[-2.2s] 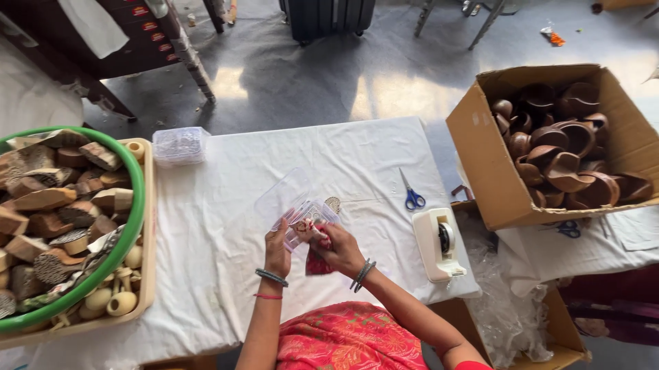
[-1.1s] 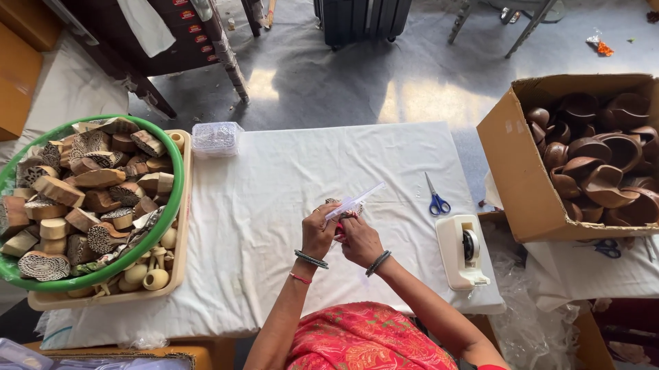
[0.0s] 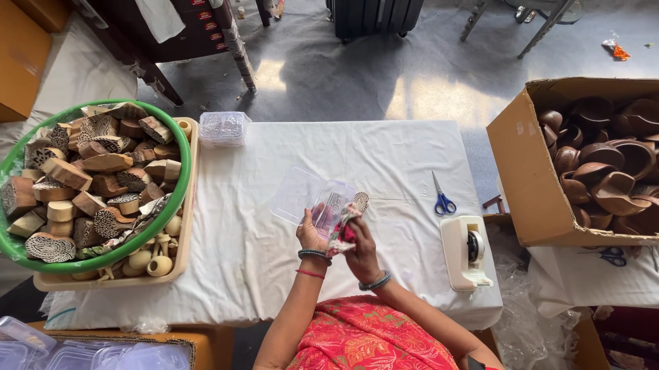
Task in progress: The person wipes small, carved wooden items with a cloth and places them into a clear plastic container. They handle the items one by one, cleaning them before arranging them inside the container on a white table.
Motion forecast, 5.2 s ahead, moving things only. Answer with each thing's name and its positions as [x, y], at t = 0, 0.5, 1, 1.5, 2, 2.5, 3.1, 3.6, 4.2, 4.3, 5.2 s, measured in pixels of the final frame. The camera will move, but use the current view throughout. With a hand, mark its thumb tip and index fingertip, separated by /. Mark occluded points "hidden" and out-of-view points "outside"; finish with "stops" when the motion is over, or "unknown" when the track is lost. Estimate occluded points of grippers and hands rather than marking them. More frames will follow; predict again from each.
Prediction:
clear plastic hinged container: [312, 202] [332, 208] [364, 216] [327, 196] [327, 196] [330, 194] [351, 204] [317, 196] [342, 217] [347, 221] [352, 215]
red patterned cloth: [345, 230] [364, 222] [364, 242] [379, 233] [365, 226] [353, 224] [363, 216] [372, 244] [365, 224] [371, 225] [372, 223]
left hand: [306, 209]/[315, 208] [322, 204]/[328, 203] [355, 207]/[340, 182] [317, 195]/[318, 190] [316, 199]/[320, 202] [327, 207]/[335, 205] [341, 212]/[345, 207] [306, 203]/[308, 195] [344, 225]/[344, 213] stops
right hand: [349, 239]/[350, 217] [377, 207]/[369, 202] [355, 207]/[345, 199] [384, 213]/[374, 211] [373, 217]/[371, 207] [351, 235]/[350, 216] [382, 195]/[367, 188] [371, 222]/[369, 220] [350, 216]/[348, 195] [360, 208]/[360, 190] [367, 223]/[366, 215]

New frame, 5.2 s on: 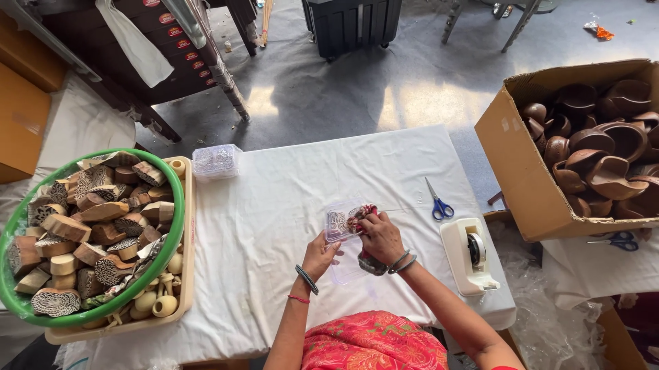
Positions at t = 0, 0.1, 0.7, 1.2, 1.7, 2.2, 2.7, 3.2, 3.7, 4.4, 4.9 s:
clear plastic hinged container: [346, 230] [346, 233] [343, 227] [338, 222] [333, 214] [323, 220] [332, 220] [351, 216] [326, 210] [344, 207] [337, 210]
red patterned cloth: [366, 236] [358, 241] [356, 235] [359, 239] [341, 238] [345, 273] [368, 229] [349, 264] [386, 232] [356, 255] [349, 284]
left hand: [340, 242]/[339, 233] [340, 242]/[339, 231] [339, 241]/[338, 231] [326, 229]/[331, 226] [318, 225]/[327, 226] [301, 224]/[311, 222] [309, 223]/[321, 222] [326, 214]/[331, 210] [301, 214]/[308, 218] [328, 217]/[326, 221] [323, 219]/[323, 219]
right hand: [361, 237]/[358, 229] [353, 240]/[353, 232] [355, 235]/[354, 218] [363, 231]/[369, 221] [340, 246]/[337, 234] [346, 263]/[341, 262] [377, 218]/[369, 212] [348, 232]/[331, 231] [387, 230]/[391, 220] [343, 236]/[342, 226] [338, 250]/[329, 249]

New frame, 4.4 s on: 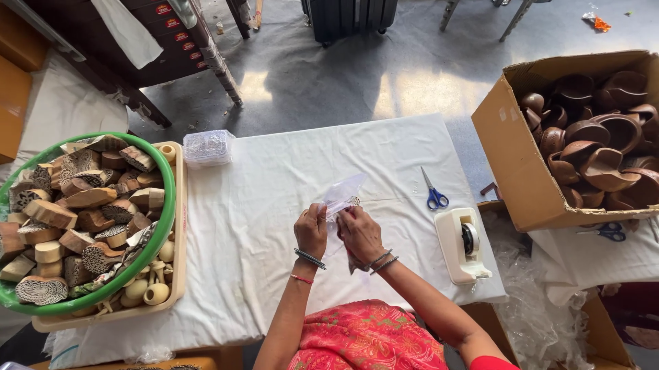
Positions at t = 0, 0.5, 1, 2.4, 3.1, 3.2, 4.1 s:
clear plastic hinged container: [341, 196] [334, 200] [336, 196] [330, 218] [323, 232] [324, 229] [310, 227]
red patterned cloth: [351, 245] [344, 274] [340, 240] [352, 238] [406, 224] [423, 216] [417, 219]
left hand: [324, 206]/[322, 210] [319, 208]/[319, 208] [311, 205]/[316, 211] [322, 215]/[332, 220] [294, 215]/[307, 221] [294, 216]/[308, 223] [318, 260]/[298, 231]
right hand: [338, 226]/[338, 216] [333, 240]/[324, 238] [335, 220]/[337, 214] [342, 211]/[339, 199] [404, 218]/[409, 209] [393, 221]/[401, 214] [341, 225]/[343, 214]

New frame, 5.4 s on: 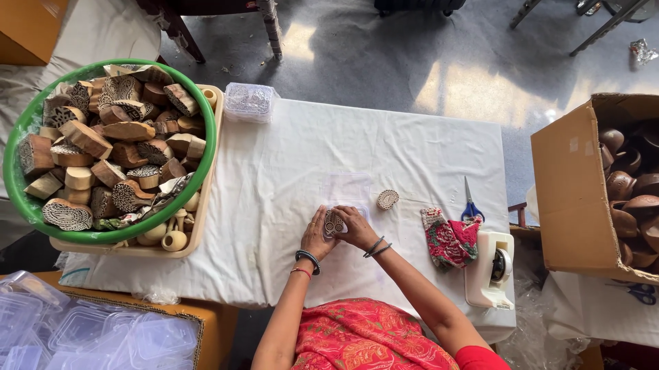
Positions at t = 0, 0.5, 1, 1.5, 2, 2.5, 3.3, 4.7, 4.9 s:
clear plastic hinged container: [348, 211] [348, 211] [348, 211] [348, 211] [362, 213] stops
butterfly-pattern carved wooden block: [334, 223] [348, 215] stops
oval carved wooden block: [387, 199] [386, 202] [381, 210] [371, 212] stops
left hand: [340, 241]/[323, 206] [339, 242]/[325, 210] [340, 240]/[325, 209] [340, 240]/[325, 209] [353, 231]/[343, 196] [347, 237]/[334, 215] [362, 266]/[355, 242] [330, 209]/[328, 197] [340, 215]/[347, 200]
right hand: [335, 237]/[332, 209] [386, 209]/[393, 191] [374, 219]/[384, 196] [366, 230]/[364, 209] [383, 222]/[383, 217] [425, 249]/[432, 234] [443, 280]/[459, 258] [379, 216]/[379, 213] [376, 225]/[376, 218]

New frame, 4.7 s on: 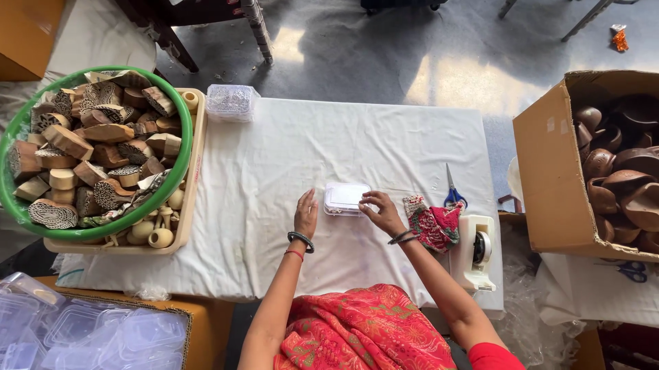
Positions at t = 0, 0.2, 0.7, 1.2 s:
left hand: [314, 201]/[312, 189] [324, 207]/[330, 191] [332, 219]/[330, 200] [334, 218]/[331, 200]
right hand: [360, 205]/[361, 202] [358, 214]/[359, 207] [358, 218]/[355, 210] [364, 221]/[355, 210]

